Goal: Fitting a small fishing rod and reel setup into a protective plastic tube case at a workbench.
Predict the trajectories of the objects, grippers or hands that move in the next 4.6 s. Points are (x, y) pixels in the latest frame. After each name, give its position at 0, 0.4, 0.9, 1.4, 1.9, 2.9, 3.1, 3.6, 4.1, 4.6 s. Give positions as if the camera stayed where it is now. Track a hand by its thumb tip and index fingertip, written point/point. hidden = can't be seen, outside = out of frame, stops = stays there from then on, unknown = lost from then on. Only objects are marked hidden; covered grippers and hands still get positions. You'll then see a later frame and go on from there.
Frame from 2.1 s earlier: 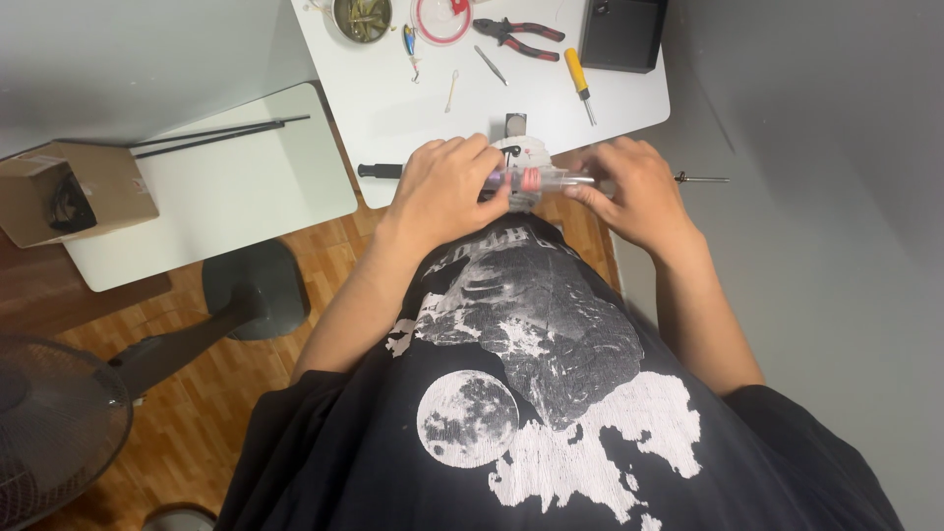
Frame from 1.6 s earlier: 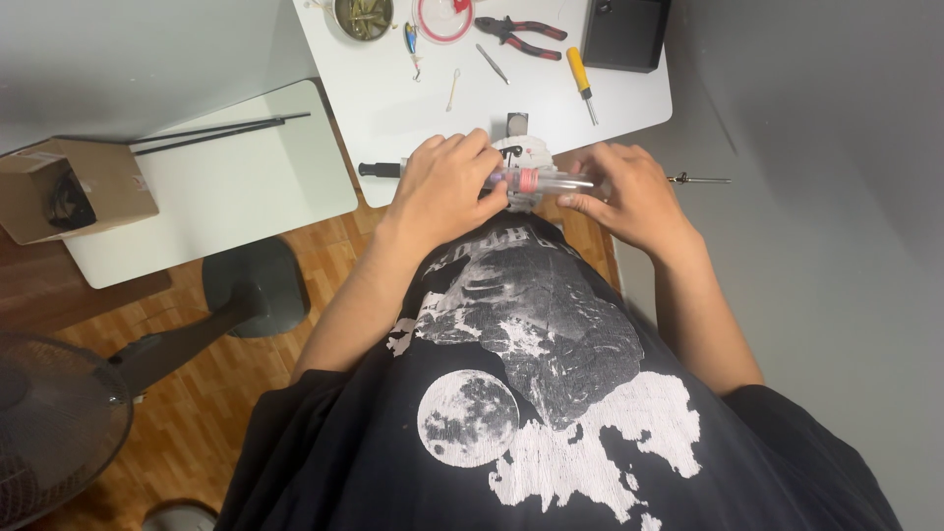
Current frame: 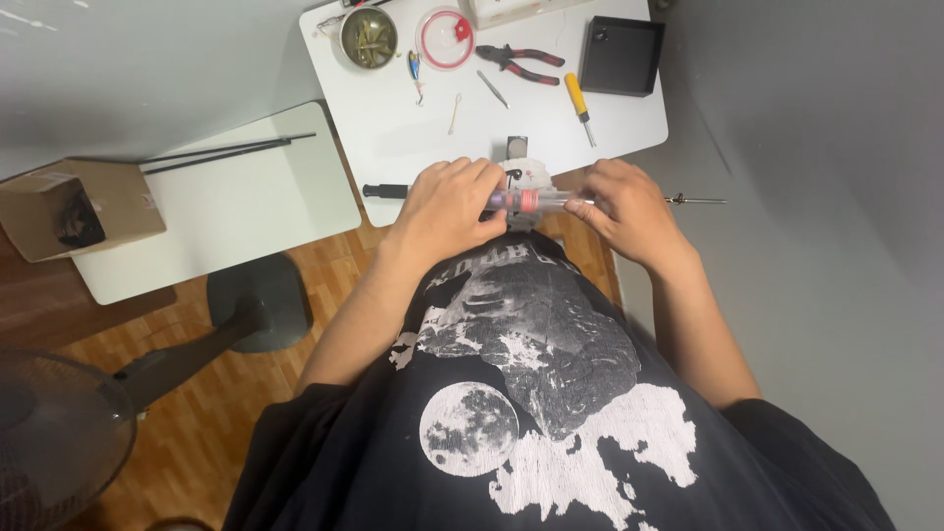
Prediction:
right hand: (565, 208)/(584, 196) (560, 216)/(577, 187) (561, 229)/(583, 197) (561, 231)/(579, 194) (569, 212)/(573, 202) (570, 222)/(583, 207) (563, 238)/(584, 194) (568, 219)/(583, 205) stops

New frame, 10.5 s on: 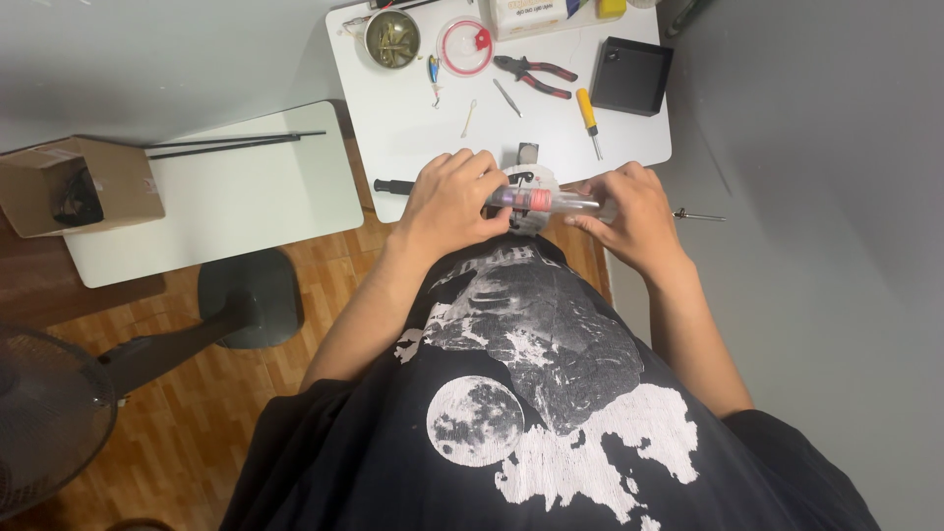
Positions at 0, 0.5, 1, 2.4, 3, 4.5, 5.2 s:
left hand: (504, 210)/(500, 189) (508, 213)/(501, 191) (509, 214)/(504, 190) (515, 207)/(508, 188) (516, 208)/(502, 186) (512, 203)/(504, 174) (514, 190)/(501, 169)
right hand: (567, 223)/(591, 195) (566, 232)/(588, 196) (568, 224)/(589, 199) (574, 222)/(604, 193) (576, 216)/(605, 191) (583, 207)/(594, 188) (578, 210)/(607, 183)

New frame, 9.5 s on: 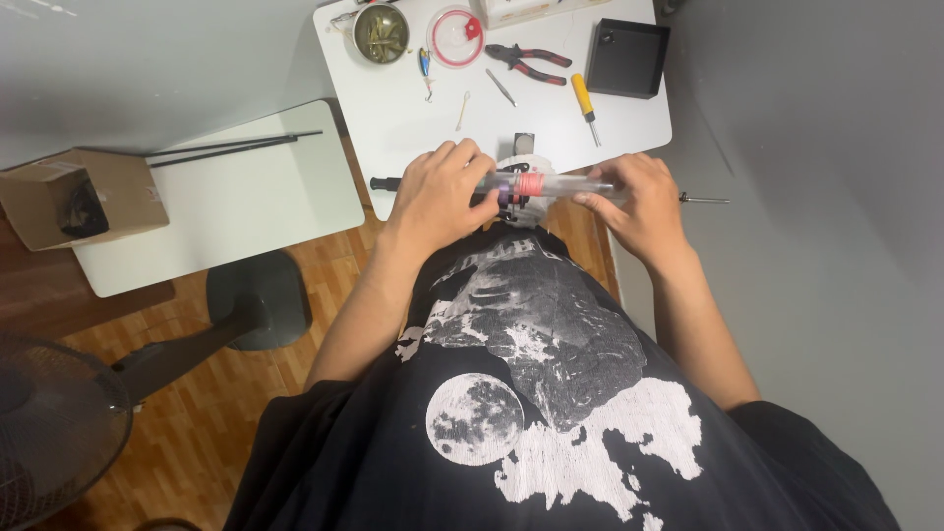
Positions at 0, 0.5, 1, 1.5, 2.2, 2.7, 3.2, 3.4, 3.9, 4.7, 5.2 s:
right hand: (575, 201)/(599, 177) (573, 205)/(600, 175) (570, 208)/(599, 173) (572, 209)/(604, 168) (585, 204)/(603, 177) (598, 192)/(610, 160) (607, 170)/(606, 167) (602, 179)/(607, 156) (603, 175)/(610, 147) (601, 176)/(599, 162) (601, 178)/(604, 156)

